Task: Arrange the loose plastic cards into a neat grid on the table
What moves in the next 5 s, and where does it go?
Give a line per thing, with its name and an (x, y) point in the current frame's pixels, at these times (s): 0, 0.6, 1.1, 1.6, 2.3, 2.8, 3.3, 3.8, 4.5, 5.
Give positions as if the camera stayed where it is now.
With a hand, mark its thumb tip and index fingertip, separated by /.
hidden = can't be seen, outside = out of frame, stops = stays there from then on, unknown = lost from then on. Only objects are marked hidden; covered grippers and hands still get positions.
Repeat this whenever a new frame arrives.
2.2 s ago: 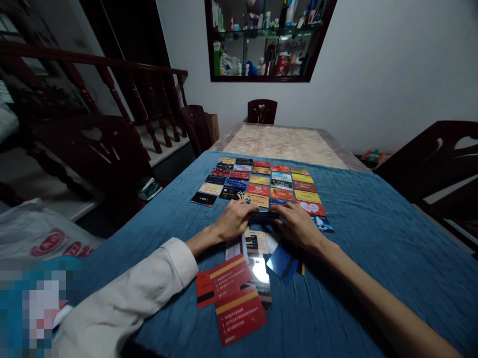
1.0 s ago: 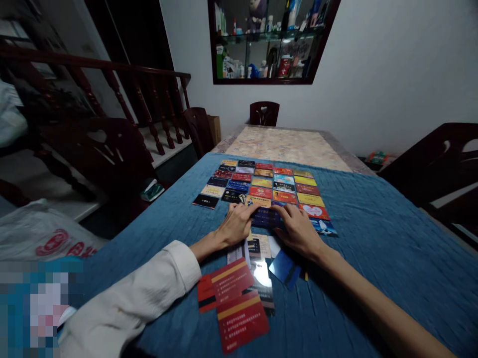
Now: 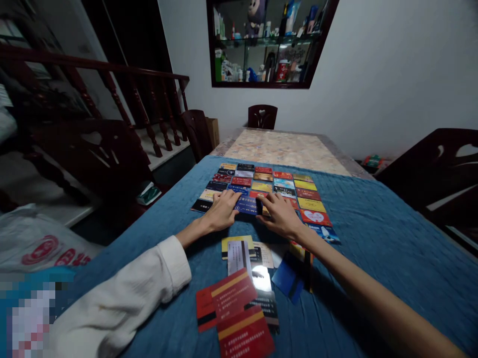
dark blue plastic card: (248, 205) (236, 190) (236, 189) (236, 190) (238, 190) (241, 191) stops
blue plastic card with magnetic stripe: (290, 277) (290, 277) (290, 277) (290, 277) (290, 277) (290, 277) (290, 277) (290, 277) (286, 262) (284, 255)
left hand: (237, 211)/(243, 196) (227, 195)/(233, 186) (228, 195)/(233, 188) (228, 194)/(232, 193) (226, 196)/(231, 193) (236, 199)/(240, 197) (263, 230)/(265, 224) (299, 289)/(285, 265) (288, 278)/(277, 262) (279, 267)/(271, 259)
right hand: (258, 215)/(256, 199) (246, 198)/(245, 188) (244, 197)/(245, 189) (244, 197)/(245, 191) (247, 196)/(247, 189) (259, 201)/(259, 200) (281, 217)/(277, 218) (293, 245)/(286, 246) (295, 262)/(281, 254) (291, 265)/(279, 251)

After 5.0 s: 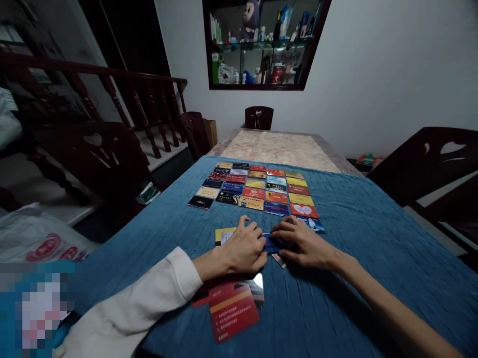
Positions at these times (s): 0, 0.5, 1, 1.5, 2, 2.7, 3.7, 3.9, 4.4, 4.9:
blue plastic card with magnetic stripe: (272, 244) (271, 237) (267, 226) (268, 225) (266, 222) (264, 220) (248, 202) (240, 196) (231, 187) (227, 184)
left hand: (267, 254)/(260, 247) (262, 236)/(261, 241) (253, 228)/(262, 225) (251, 226)/(262, 219) (250, 224)/(262, 216) (249, 222)/(262, 210) (237, 211)/(247, 195) (231, 205)/(240, 190) (224, 195)/(231, 183) (222, 191)/(228, 184)
right hand: (279, 253)/(268, 240) (280, 237)/(269, 237) (282, 230)/(268, 225) (282, 228)/(271, 219) (278, 226)/(270, 215) (277, 225)/(270, 210) (262, 212)/(256, 196) (255, 206)/(252, 191) (245, 197)/(243, 184) (241, 193)/(240, 184)

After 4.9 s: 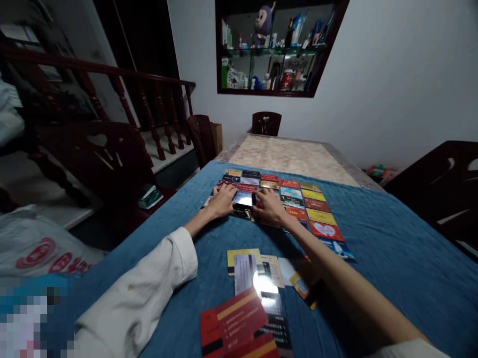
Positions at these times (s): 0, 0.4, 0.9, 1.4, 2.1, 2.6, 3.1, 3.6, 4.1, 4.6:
yellow plastic card: (307, 286) (307, 286) (307, 286) (307, 286) (307, 286) (307, 286) (307, 286) (313, 282) (308, 271) (309, 265)
left hand: (233, 202)/(239, 194) (234, 203)/(239, 197) (235, 201)/(238, 199) (235, 200)/(240, 198) (248, 204)/(252, 203) (272, 229)/(277, 227) (317, 296)/(305, 274) (320, 311)/(306, 275) (308, 291)/(296, 274) (301, 270)/(291, 269)
right hand: (253, 205)/(252, 195) (252, 205)/(252, 197) (252, 204)/(252, 198) (252, 204)/(251, 198) (262, 207)/(260, 202) (283, 220)/(278, 218) (310, 255)/(301, 251) (315, 270)/(302, 263) (317, 283)/(305, 269) (317, 269)/(303, 262)

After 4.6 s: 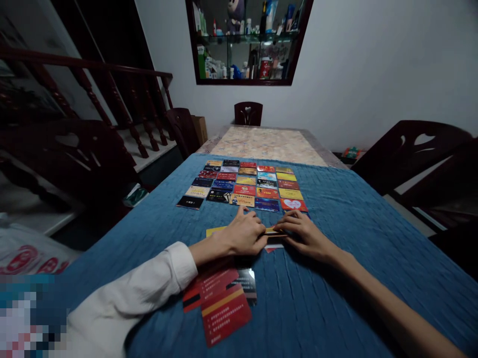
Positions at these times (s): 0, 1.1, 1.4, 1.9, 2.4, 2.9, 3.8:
yellow plastic card: (274, 233) (266, 219) stops
left hand: (267, 238)/(260, 238) (251, 221)/(261, 217) (251, 222)/(261, 216) (252, 222)/(261, 217) (252, 223)/(261, 218) (252, 224)/(262, 217) (251, 224)/(259, 211)
right hand: (280, 236)/(271, 232) (280, 222)/(272, 213) (280, 223)/(272, 213) (281, 222)/(274, 213) (282, 224)/(274, 214) (282, 225)/(272, 213) (281, 228)/(270, 210)

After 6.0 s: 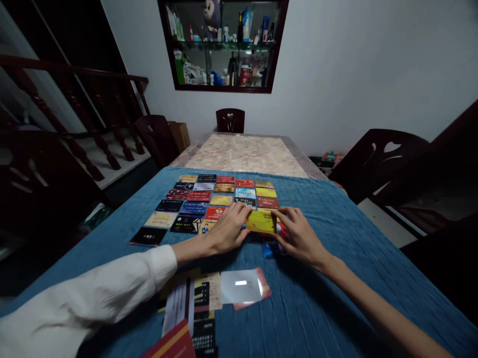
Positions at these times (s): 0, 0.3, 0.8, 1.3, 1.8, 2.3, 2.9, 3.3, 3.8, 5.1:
yellow plastic card: (261, 221) (265, 207) (266, 191) (268, 190) (267, 192) stops
left hand: (246, 230)/(255, 214) (252, 212)/(259, 201) (255, 196)/(259, 189) (257, 193)/(259, 190) (257, 195)/(259, 193) (256, 195)/(258, 195) (257, 194)/(259, 193) (257, 199)/(259, 200) (247, 233)/(249, 233) (231, 305)/(233, 292)
right hand: (275, 231)/(267, 211) (278, 215)/(270, 199) (278, 198)/(271, 187) (277, 196)/(272, 188) (276, 197)/(271, 191) (276, 197)/(271, 193) (277, 196)/(273, 191) (279, 197)/(276, 198) (269, 228)/(266, 229) (248, 306)/(244, 287)

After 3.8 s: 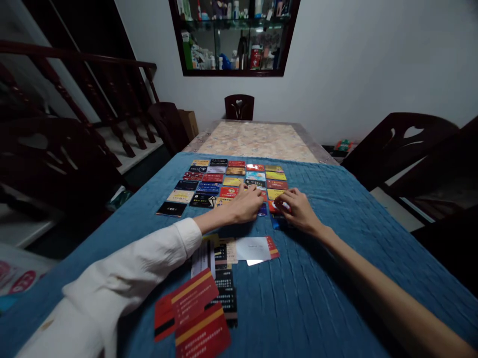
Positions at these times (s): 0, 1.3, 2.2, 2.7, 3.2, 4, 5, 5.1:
silver-white plastic card: (252, 249) (251, 251) (253, 240) (253, 231) (251, 231) (249, 226) (207, 220) (204, 218)
left hand: (257, 207)/(259, 208) (244, 262)/(245, 253) (244, 242)/(244, 247) (237, 234)/(244, 231) (235, 236)/(248, 223) (235, 236)/(242, 219) (195, 227)/(202, 216) (192, 226)/(199, 215)
right hand: (277, 204)/(275, 206) (258, 262)/(255, 249) (263, 241)/(254, 239) (265, 233)/(258, 225) (263, 234)/(255, 225) (261, 231)/(255, 216) (216, 229)/(215, 214) (212, 228)/(213, 214)

